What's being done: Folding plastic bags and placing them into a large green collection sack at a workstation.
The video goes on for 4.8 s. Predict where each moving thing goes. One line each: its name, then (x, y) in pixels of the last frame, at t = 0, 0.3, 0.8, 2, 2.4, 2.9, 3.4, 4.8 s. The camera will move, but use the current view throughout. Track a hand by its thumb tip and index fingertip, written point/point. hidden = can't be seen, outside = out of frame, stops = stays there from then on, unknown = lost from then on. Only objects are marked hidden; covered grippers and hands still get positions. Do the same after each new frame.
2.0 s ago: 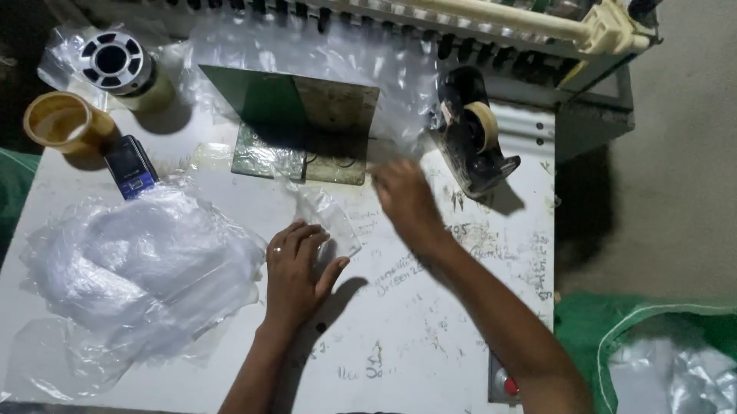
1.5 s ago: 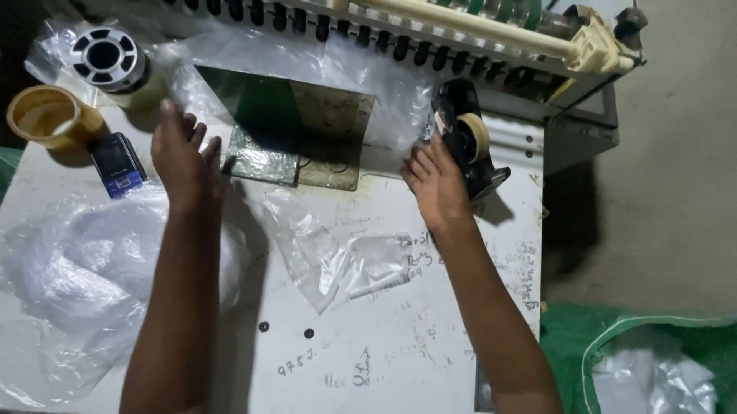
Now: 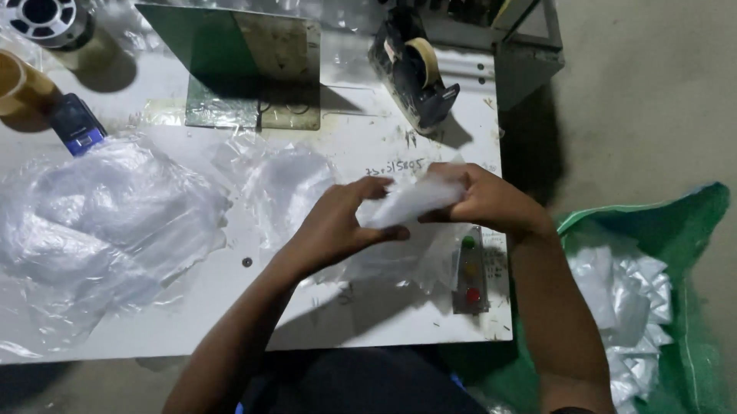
stack of clear plastic bags: (409, 213) (402, 218) (364, 320) (344, 276) (374, 262) (389, 268) (384, 266) (349, 242)
single clear plastic bag: hidden hidden hidden hidden hidden (195, 229) (206, 250) (331, 234)
left hand: (411, 241)/(391, 182) (377, 250)/(370, 223) (344, 331)/(318, 366) (328, 280)/(320, 243) (298, 292)/(282, 259) (172, 233)/(176, 256) (197, 247)/(196, 251) (346, 247)/(343, 247)
right hand: (423, 220)/(421, 194) (416, 285)/(421, 218) (392, 372)/(383, 301) (359, 300)/(371, 274) (376, 276)/(376, 267) (394, 277)/(416, 253) (382, 271)/(397, 251) (359, 300)/(352, 266)

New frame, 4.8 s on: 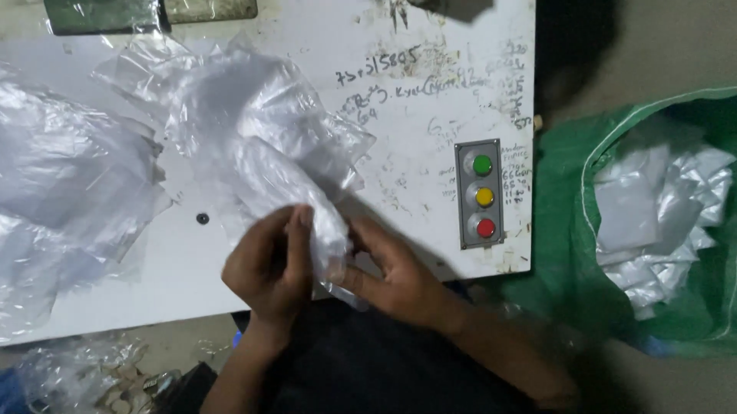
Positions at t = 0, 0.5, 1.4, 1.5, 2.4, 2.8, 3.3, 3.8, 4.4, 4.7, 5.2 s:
stack of clear plastic bags: (302, 207) (395, 198) (389, 253) (384, 243) (386, 244) (375, 235) (377, 200) (387, 188) (427, 215) (438, 243) (432, 199)
stack of clear plastic bags: (265, 121) (265, 121) (265, 121) (265, 121) (265, 121) (265, 121) (265, 121) (265, 121) (265, 121) (265, 121) (273, 145)
single clear plastic bag: (282, 190) (395, 198) (389, 253) (384, 243) (386, 244) (375, 235) (377, 200) (387, 188) (427, 215) (438, 243) (432, 199)
left hand: (305, 207)/(301, 208) (396, 225)/(392, 211) (391, 227)/(381, 214) (379, 213)/(367, 213) (374, 220)/(361, 213) (364, 252)/(347, 252) (388, 223)/(382, 242) (422, 229)/(417, 230) (420, 253)/(413, 251) (379, 256)/(378, 244) (247, 159)/(174, 153)
right hand: (332, 272)/(322, 225) (432, 204)/(448, 176) (400, 244)/(400, 215) (395, 234)/(401, 201) (391, 222)/(390, 206) (428, 117)/(433, 99) outside (442, 194)/(448, 221) (425, 228)/(451, 220) (439, 241)/(448, 221) (282, 163)/(328, 104)

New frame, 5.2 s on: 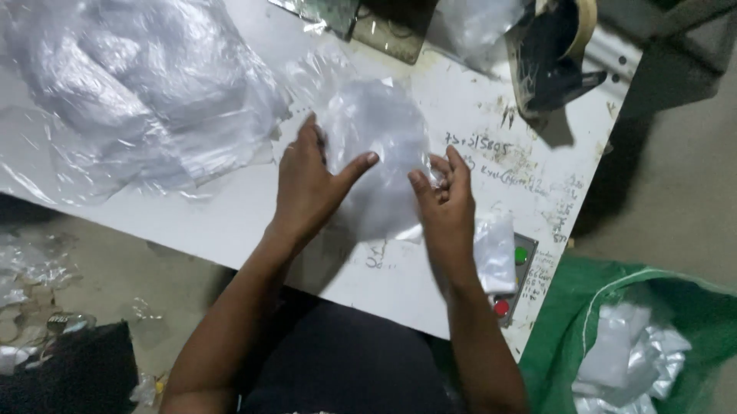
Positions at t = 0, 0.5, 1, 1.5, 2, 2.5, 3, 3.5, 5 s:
stack of clear plastic bags: (377, 155) (402, 317) (364, 324) (415, 245) (448, 253) (446, 264) (439, 258) (369, 265) (350, 226)
single clear plastic bag: hidden hidden hidden hidden hidden (245, 128) (263, 158) (313, 197) (360, 222)
left hand: (381, 156)/(311, 122) (368, 310)/(364, 304) (355, 333)/(351, 290) (374, 262)/(350, 223) (386, 262)/(382, 239) (240, 138)/(222, 148) (261, 165)/(251, 172) (347, 233)/(335, 234) (419, 264)/(407, 260)
right hand: (408, 172)/(450, 148) (426, 242)/(423, 221) (387, 309)/(364, 312) (405, 263)/(416, 238) (418, 259)/(422, 240) (434, 269)/(461, 238) (426, 264)/(462, 234) (383, 275)/(391, 240) (391, 270)/(384, 276)

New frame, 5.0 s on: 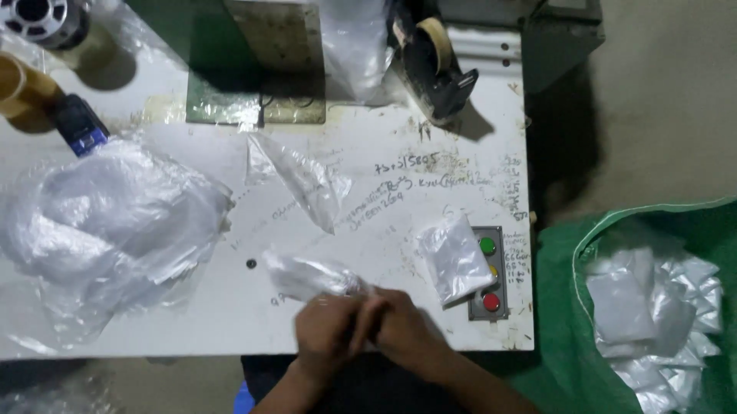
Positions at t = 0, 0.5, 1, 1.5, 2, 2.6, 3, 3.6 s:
stack of clear plastic bags: (320, 279) (365, 270) (355, 271) (344, 304) (349, 326) (313, 293) (320, 281) (330, 286)
single clear plastic bag: (313, 277) (365, 270) (355, 271) (344, 304) (349, 326) (313, 293) (320, 281) (330, 286)
left hand: (371, 297)/(361, 297) (360, 281)/(363, 261) (343, 267)/(344, 248) (334, 286)/(326, 280) (338, 299)/(332, 296) (305, 307)/(298, 312) (332, 316)/(321, 318) (352, 311)/(347, 321)
right hand: (362, 308)/(359, 316) (378, 267)/(387, 266) (352, 316)/(352, 279) (354, 317)/(352, 277) (362, 300)/(355, 290) (413, 202)/(417, 192) (454, 58)/(470, 84) (403, 251)/(411, 266)

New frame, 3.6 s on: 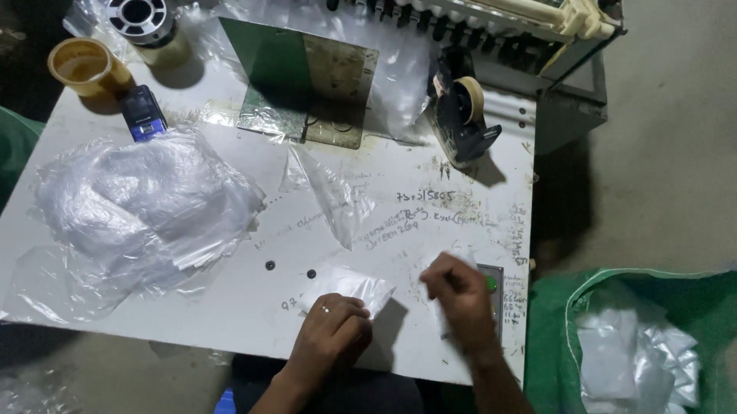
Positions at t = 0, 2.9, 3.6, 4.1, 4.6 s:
stack of clear plastic bags: (451, 297) (610, 329) hidden hidden hidden
stack of clear plastic bags: (351, 291) (622, 333) hidden hidden hidden
single clear plastic bag: (351, 291) (622, 333) hidden hidden hidden
stack of clear plastic bags: (401, 78) (401, 78) (401, 78) (407, 56) (445, 212)
stack of clear plastic bags: hidden hidden (246, 12) (236, 11) (276, 119)
left hand: (368, 317)/(362, 326) (379, 308)/(377, 301) (191, 13)/(214, 68) (240, 9)/(223, 30) (269, 143)/(264, 136)
right hand: (423, 268)/(427, 283) (610, 332)/(626, 332) (437, 139)/(437, 140) (393, 75)/(405, 76) (460, 209)/(481, 199)

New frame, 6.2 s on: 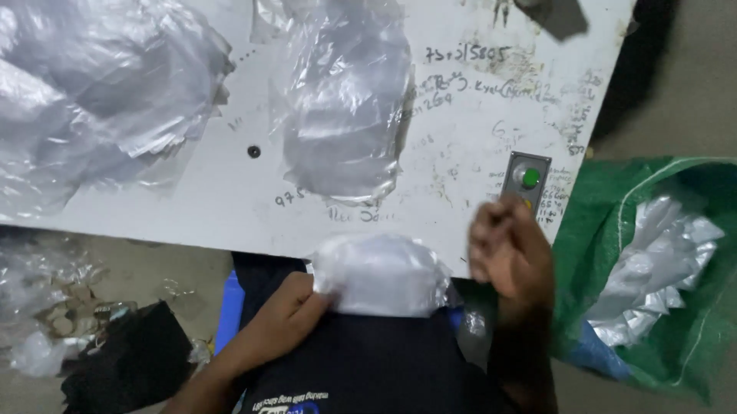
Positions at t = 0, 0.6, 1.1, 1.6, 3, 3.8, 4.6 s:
stack of clear plastic bags: (380, 276) (364, 250) (355, 214) (377, 218) (419, 214) (395, 222) (399, 209)
single clear plastic bag: hidden hidden hidden hidden (209, 121) (261, 120) (297, 183)
left hand: (337, 286)/(303, 307) (358, 276)/(336, 254) (337, 207)/(352, 217) (349, 214)/(378, 188) (206, 146)/(195, 154) (255, 163)/(243, 180) (300, 212)/(280, 175)
right hand: (521, 210)/(495, 219) (456, 270)/(374, 218) (388, 259)/(397, 182) (354, 258)/(374, 202) (411, 219)/(432, 188) (412, 233)/(410, 199) (423, 226)/(423, 203)

